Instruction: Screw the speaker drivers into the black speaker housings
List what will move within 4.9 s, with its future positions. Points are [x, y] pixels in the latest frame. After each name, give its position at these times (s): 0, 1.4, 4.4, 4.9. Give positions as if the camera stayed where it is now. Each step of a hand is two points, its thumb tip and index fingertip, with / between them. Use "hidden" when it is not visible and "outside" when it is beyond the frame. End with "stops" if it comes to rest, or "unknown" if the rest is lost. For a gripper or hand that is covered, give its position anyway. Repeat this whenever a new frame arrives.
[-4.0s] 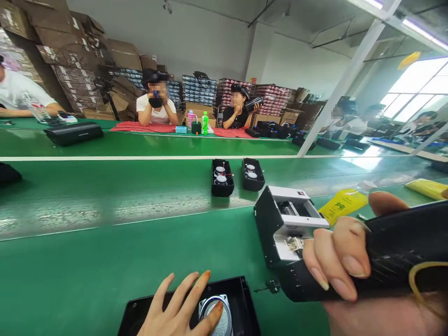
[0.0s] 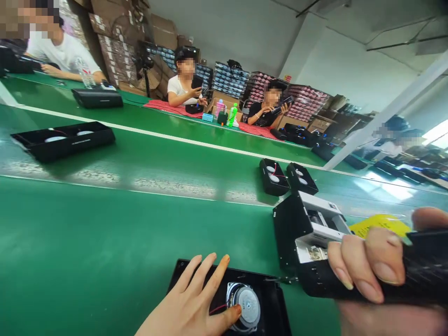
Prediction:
black electric screwdriver with yellow cord wrapped around it: [395, 269] [297, 239] hidden outside
left hand: [226, 307]/[249, 295] outside/[248, 304] outside/[246, 302] outside/[248, 304]
right hand: outside/[418, 217] [324, 260]/[259, 225] unknown

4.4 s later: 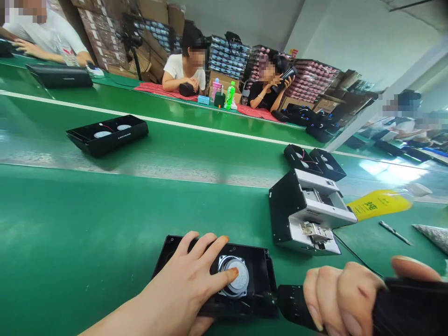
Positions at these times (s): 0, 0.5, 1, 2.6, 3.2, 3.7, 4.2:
black electric screwdriver with yellow cord wrapped around it: hidden [354, 302] [343, 312] outside outside outside outside

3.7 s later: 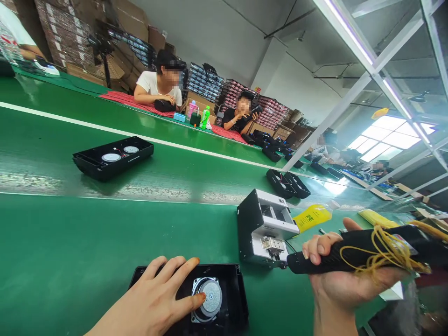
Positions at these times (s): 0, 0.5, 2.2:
black electric screwdriver with yellow cord wrapped around it: [364, 250] [349, 295] hidden
left hand: [158, 332]/[205, 304] outside/[209, 302] outside/[202, 305]
right hand: [431, 282]/[343, 224] [362, 271]/[363, 238] unknown

